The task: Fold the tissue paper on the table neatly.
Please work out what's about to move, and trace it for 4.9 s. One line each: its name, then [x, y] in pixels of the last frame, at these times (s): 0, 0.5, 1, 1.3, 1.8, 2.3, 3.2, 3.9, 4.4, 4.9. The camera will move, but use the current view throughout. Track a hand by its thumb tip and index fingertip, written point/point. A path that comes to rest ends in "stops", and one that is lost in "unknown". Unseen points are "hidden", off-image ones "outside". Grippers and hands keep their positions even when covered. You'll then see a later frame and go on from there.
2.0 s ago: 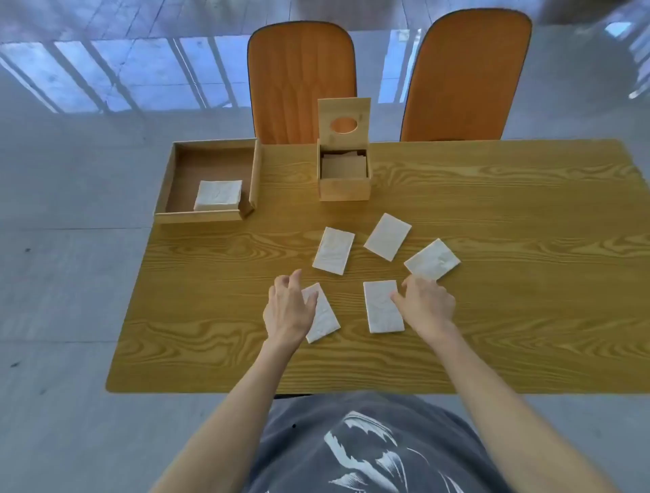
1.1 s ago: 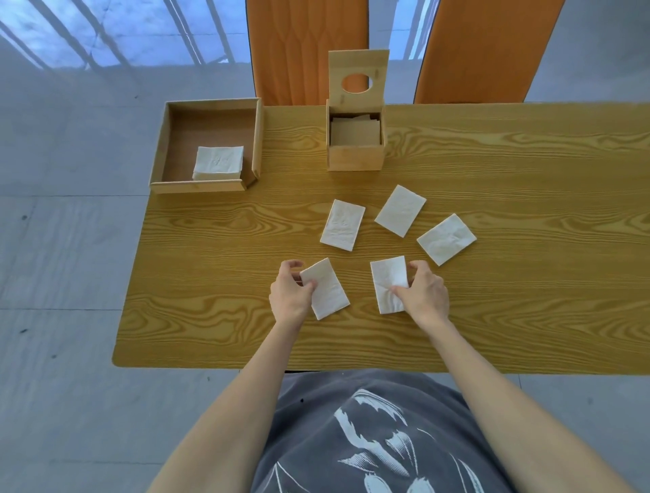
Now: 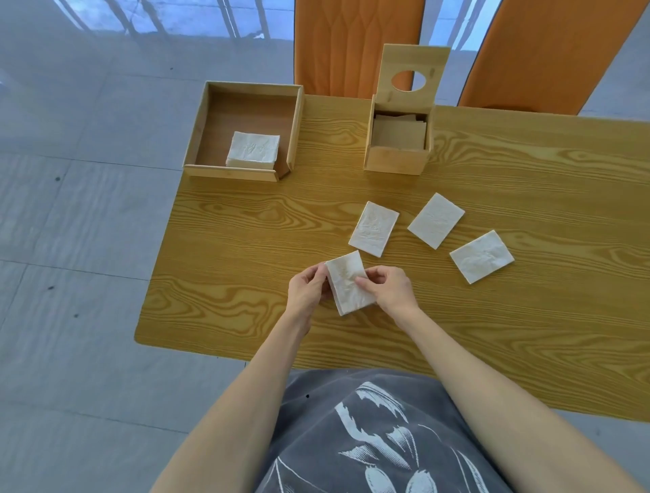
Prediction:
white folded tissue: [349, 282] [335, 274] [332, 266] [338, 263] hidden hidden hidden hidden hidden hidden
white folded tissue: [374, 229] [373, 228] [372, 226] [376, 226] [346, 260] [357, 259] [361, 252] [357, 262] hidden hidden
white folded tissue: [436, 221] [436, 221] [436, 221] [436, 221] [436, 221] [436, 221] [431, 219] [384, 241] [363, 256] [372, 258]
left hand: [328, 265]/[334, 266] [321, 269]/[314, 260] [314, 259]/[308, 253] [319, 254]/[315, 249] [329, 251]/[328, 248] [346, 257]/[336, 243] [351, 248]/[340, 237] [348, 244]/[345, 241] [351, 248]/[344, 242] [363, 256]/[350, 243]
right hand: [356, 280]/[360, 275] [376, 233]/[392, 239] [377, 235]/[387, 237] [381, 239]/[392, 229] [356, 267]/[363, 256] [408, 229]/[418, 233] [432, 224]/[450, 226] [398, 248]/[399, 237] [378, 258]/[382, 252] [394, 253]/[403, 247]

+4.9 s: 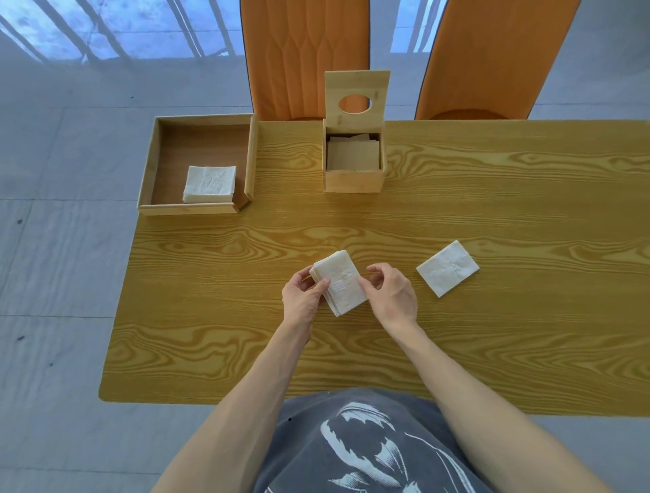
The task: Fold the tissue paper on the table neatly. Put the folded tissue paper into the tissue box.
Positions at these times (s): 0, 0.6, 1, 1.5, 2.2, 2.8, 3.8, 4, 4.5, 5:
white folded tissue: [340, 282] [356, 283] [351, 283] [344, 287] hidden hidden hidden hidden hidden hidden
white folded tissue: [448, 268] [446, 267] [436, 264] [371, 266] [351, 278] [354, 264] [356, 237] [356, 182] [353, 150] [352, 156]
left hand: [329, 282]/[316, 269] [341, 281]/[330, 267] [336, 281]/[325, 269] [335, 279]/[326, 268] [341, 274]/[338, 262] [334, 270]/[334, 257] [338, 229]/[336, 225] [334, 174]/[333, 169] [333, 133]/[329, 137] [333, 131]/[327, 137]
right hand: [359, 275]/[369, 268] [457, 267]/[479, 282] [440, 269]/[450, 271] [379, 271]/[383, 256] [355, 278]/[371, 262] [367, 275]/[370, 265] [377, 236]/[377, 227] [379, 182]/[381, 172] [375, 138]/[378, 136] [373, 134]/[376, 139]

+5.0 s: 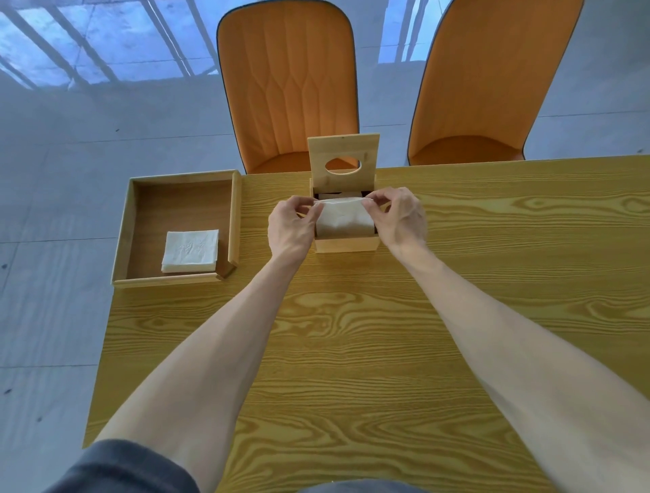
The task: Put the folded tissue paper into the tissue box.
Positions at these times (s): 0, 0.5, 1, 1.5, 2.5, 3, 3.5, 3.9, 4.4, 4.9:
stack of white tissues: [190, 251] [190, 251] [190, 251] [190, 251] [179, 249] [176, 252] [156, 245] [158, 256] [169, 241] [276, 239]
left hand: [321, 197]/[315, 200] [323, 203]/[305, 194] [308, 238]/[301, 237] [183, 259]/[181, 256] [165, 239]/[153, 236] [168, 249]/[170, 246] [149, 254]/[149, 245] [157, 269]/[158, 252] [164, 237]/[164, 232] [258, 223]/[260, 221]
right hand: [366, 197]/[369, 199] [367, 207]/[386, 195] [370, 208]/[379, 209] [251, 237]/[263, 231] [196, 252]/[196, 256] [194, 251]/[207, 240] [190, 250]/[189, 238] [193, 257]/[189, 233] [205, 231]/[215, 222] [309, 223]/[321, 213]

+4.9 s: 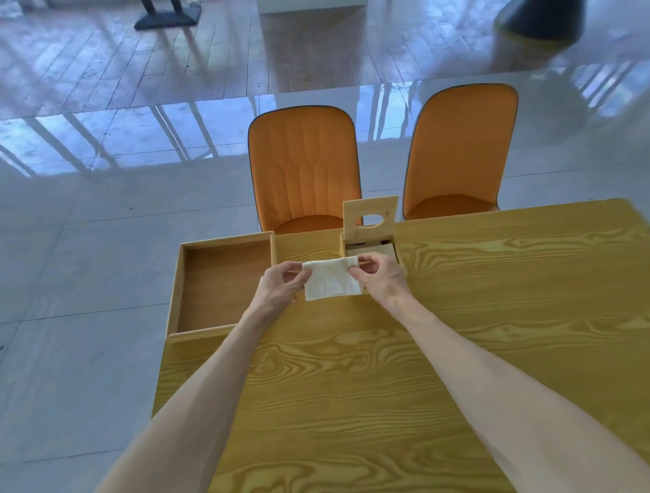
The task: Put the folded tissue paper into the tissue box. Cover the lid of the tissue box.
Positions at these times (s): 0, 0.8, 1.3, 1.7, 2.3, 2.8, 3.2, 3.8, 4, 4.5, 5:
stack of white tissues: [332, 278] [381, 253] [381, 254] [380, 251] [380, 251] [380, 251] [380, 251] [380, 251] [380, 251] [380, 251] hidden
wooden tissue box lid with oval hole: [370, 220] [370, 220] [370, 220] [370, 220] [367, 221] [370, 224] [371, 235] [370, 252] stops
left hand: [310, 268]/[309, 268] [354, 246]/[346, 247] [351, 246]/[347, 248] [348, 243]/[337, 241] [341, 203]/[331, 231] [357, 206]/[337, 235] [360, 241]/[341, 245] [359, 275]/[342, 256] [357, 275]/[341, 254] [356, 274]/[340, 257] [354, 274]/[337, 258]
right hand: [350, 266]/[357, 259] [393, 239]/[398, 239] [393, 244]/[396, 244] [395, 232]/[401, 232] [392, 190]/[394, 220] [395, 200]/[397, 225] [402, 231]/[400, 240] [399, 267]/[404, 261] [398, 269]/[403, 261] [393, 262]/[400, 249] [369, 246]/[366, 244]

